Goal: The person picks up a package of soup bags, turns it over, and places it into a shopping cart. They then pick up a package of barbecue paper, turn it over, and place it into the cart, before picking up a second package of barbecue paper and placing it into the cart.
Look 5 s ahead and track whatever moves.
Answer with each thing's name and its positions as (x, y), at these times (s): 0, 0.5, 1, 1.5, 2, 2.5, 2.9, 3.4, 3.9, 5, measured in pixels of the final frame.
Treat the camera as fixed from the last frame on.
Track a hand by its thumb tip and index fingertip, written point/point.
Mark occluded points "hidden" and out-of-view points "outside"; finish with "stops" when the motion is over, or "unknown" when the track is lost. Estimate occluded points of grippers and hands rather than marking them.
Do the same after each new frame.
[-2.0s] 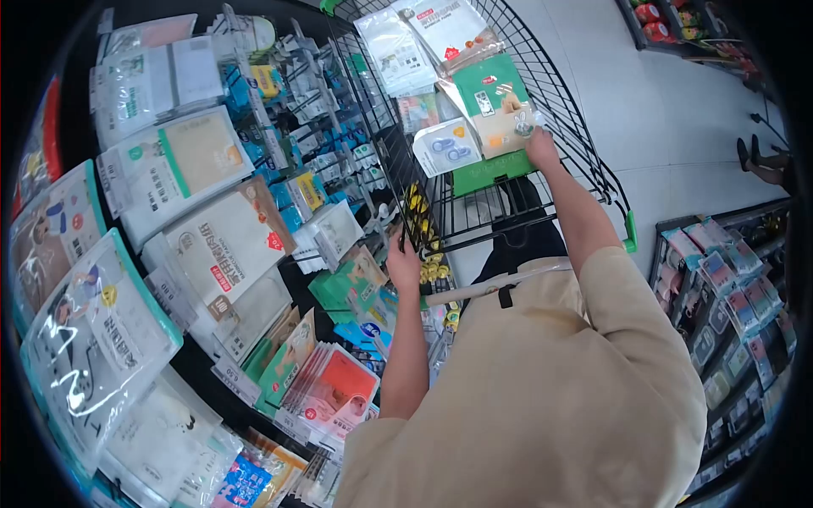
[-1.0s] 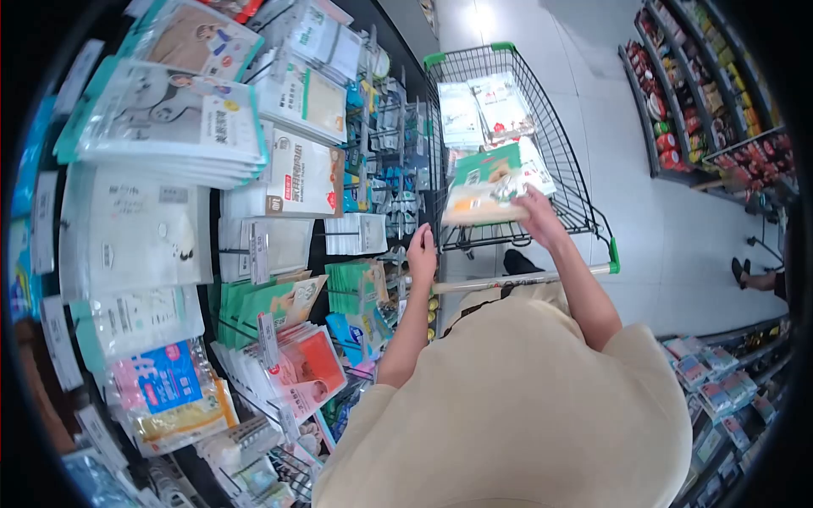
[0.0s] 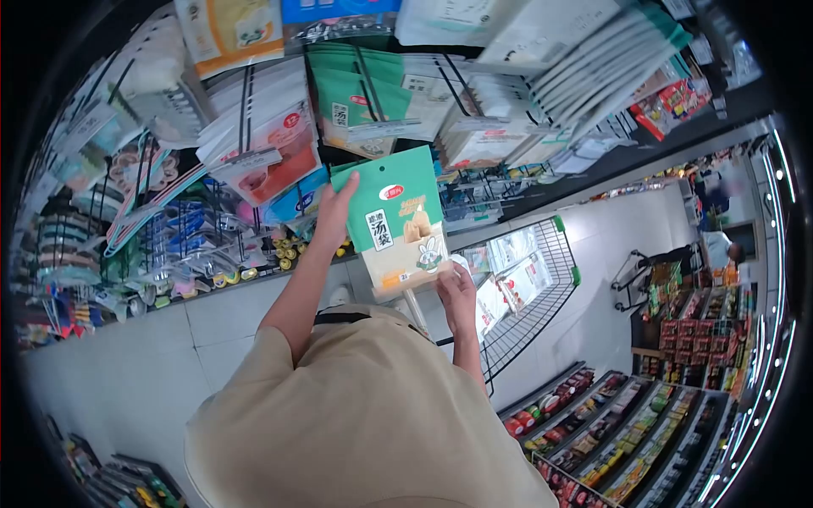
green soup bag package: (395, 220) (383, 177) (383, 163) (383, 155) (385, 160) (385, 168) (387, 158) (392, 153) (391, 156) (386, 161)
left hand: (355, 174)/(362, 175) (346, 134)/(357, 135) (346, 122)/(356, 124) (341, 115)/(349, 117) (347, 125)/(356, 127) (349, 136)/(357, 132) (349, 124)/(357, 124) (352, 115)/(356, 116) (352, 123)/(360, 122) (341, 130)/(351, 128)
right hand: (445, 275)/(447, 263) (436, 256)/(444, 238) (463, 285)/(466, 275) (464, 297)/(466, 289) (461, 294)/(461, 285) (460, 295)/(459, 286) (466, 305)/(468, 300) (459, 320)/(461, 320) stops

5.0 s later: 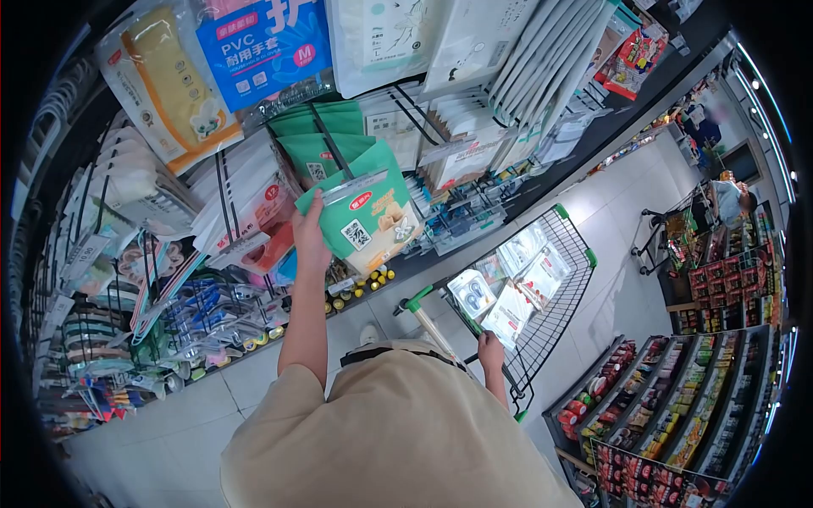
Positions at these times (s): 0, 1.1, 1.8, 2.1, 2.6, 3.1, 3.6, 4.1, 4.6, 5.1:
green soup bag package: (367, 211) (370, 224) (365, 210) (361, 206) (358, 202) (357, 194) (354, 186) (341, 161) stops
left hand: (316, 194)/(326, 188) (324, 205)/(330, 196) (318, 192)/(325, 184) (315, 182)/(324, 178) (314, 178)/(322, 175) (312, 176)/(321, 170) (321, 185)/(327, 180) (320, 176)/(327, 177) (326, 204)/(330, 202) (325, 209)/(328, 209)

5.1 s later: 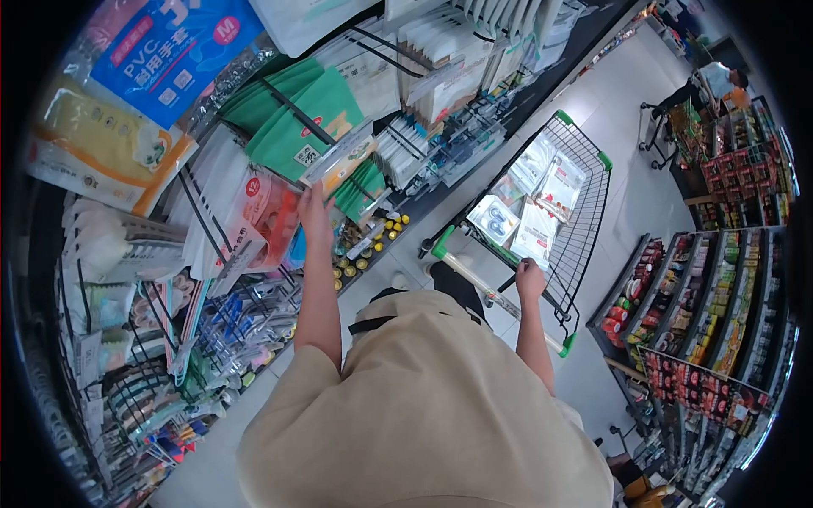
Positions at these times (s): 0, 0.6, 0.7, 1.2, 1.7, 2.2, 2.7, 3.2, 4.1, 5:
left hand: (316, 181)/(320, 179) (313, 177)/(318, 174) (312, 179)/(316, 175) (311, 209)/(311, 204) (329, 215)/(334, 204) (431, 228)/(439, 226) (480, 227)/(471, 214) (480, 216)/(476, 208) (477, 215)/(473, 208) (483, 213)/(480, 206)
right hand: (522, 263)/(523, 262) (524, 264)/(525, 263) (525, 264)/(526, 263) (524, 264)/(525, 265) (525, 266)/(525, 267) (521, 267)/(522, 267) (521, 266)/(522, 261) (545, 252)/(548, 251) (537, 254)/(546, 263) (553, 248)/(552, 252)

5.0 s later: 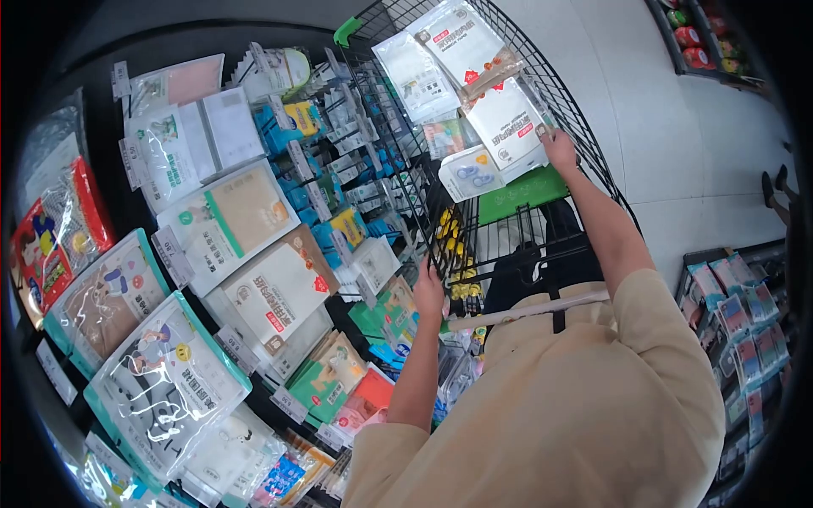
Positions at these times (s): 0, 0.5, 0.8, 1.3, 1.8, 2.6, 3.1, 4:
white barbecue paper package: (507, 124) (512, 133) (506, 151) (475, 237) (404, 349) (424, 355) (391, 339) (381, 344)
left hand: (433, 267)/(427, 257) (423, 255)/(416, 245) (416, 248)/(409, 238) (409, 252)/(407, 245) (401, 290)/(381, 277) (386, 355)/(392, 342) (379, 369)/(379, 365) (381, 366)/(381, 360)
right hand: (542, 134)/(549, 130) (534, 151)/(536, 157) (528, 171)/(525, 174) (511, 219)/(510, 227) (425, 354)/(431, 354) (364, 375)/(363, 373) (374, 332)/(379, 322) (384, 363)/(381, 356)

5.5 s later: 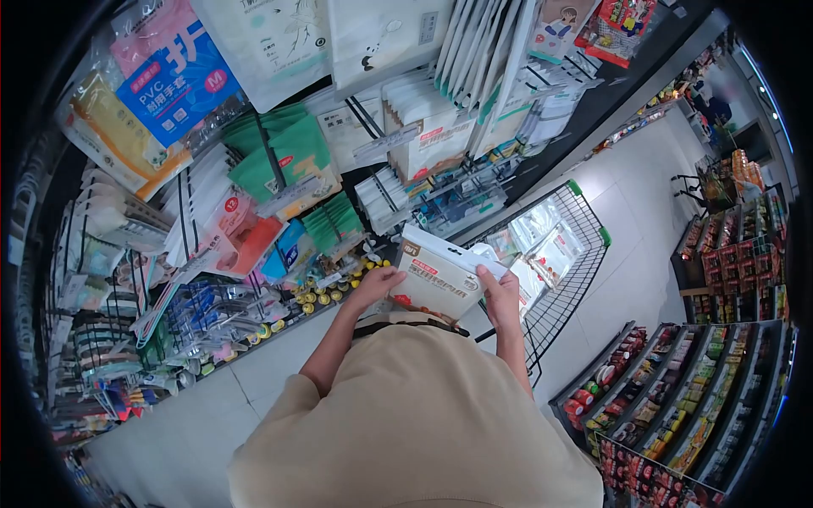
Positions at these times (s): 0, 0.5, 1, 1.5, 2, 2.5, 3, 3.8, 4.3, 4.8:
white barbecue paper package: (442, 278) (435, 281) (426, 271) (420, 261) (409, 254) (416, 253) (429, 239) (475, 177) (462, 199) (457, 190)
left hand: (404, 275)/(404, 281) (401, 274)/(405, 274) (393, 266)/(393, 275) (388, 257)/(392, 263) (380, 248)/(386, 254) (397, 248)/(402, 252) (399, 212)/(399, 216) (454, 154)/(452, 153) (428, 160)/(435, 165) (429, 166)/(436, 169)
right hand: (482, 269)/(477, 262) (475, 270)/(471, 266) (466, 264)/(459, 260) (458, 254)/(454, 250) (449, 253)/(445, 248) (460, 244)/(456, 238) (466, 220)/(458, 215) (471, 192)/(500, 175) (485, 199)/(500, 185) (477, 201)/(500, 184)

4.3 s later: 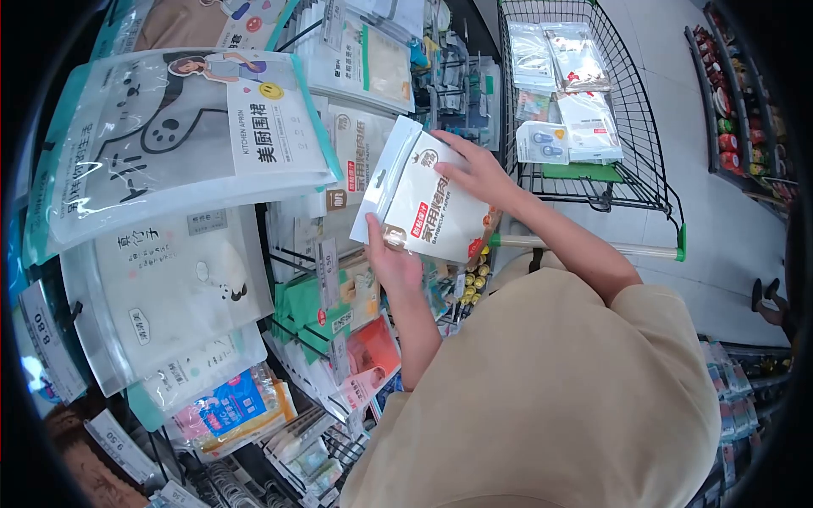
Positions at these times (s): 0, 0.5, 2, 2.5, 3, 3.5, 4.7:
white barbecue paper package: (428, 194) (414, 197) (408, 204) (417, 212) (431, 207) (432, 205) (365, 190)
left hand: (364, 218)/(379, 200) (369, 227)/(382, 204) (366, 228)/(378, 206) (376, 236)/(385, 211) (388, 231)/(398, 206) (389, 228)/(398, 205) (329, 209)/(346, 187)
right hand: (441, 167)/(437, 133) (438, 181)/(433, 140) outside outside outside outside (381, 205)/(356, 180)

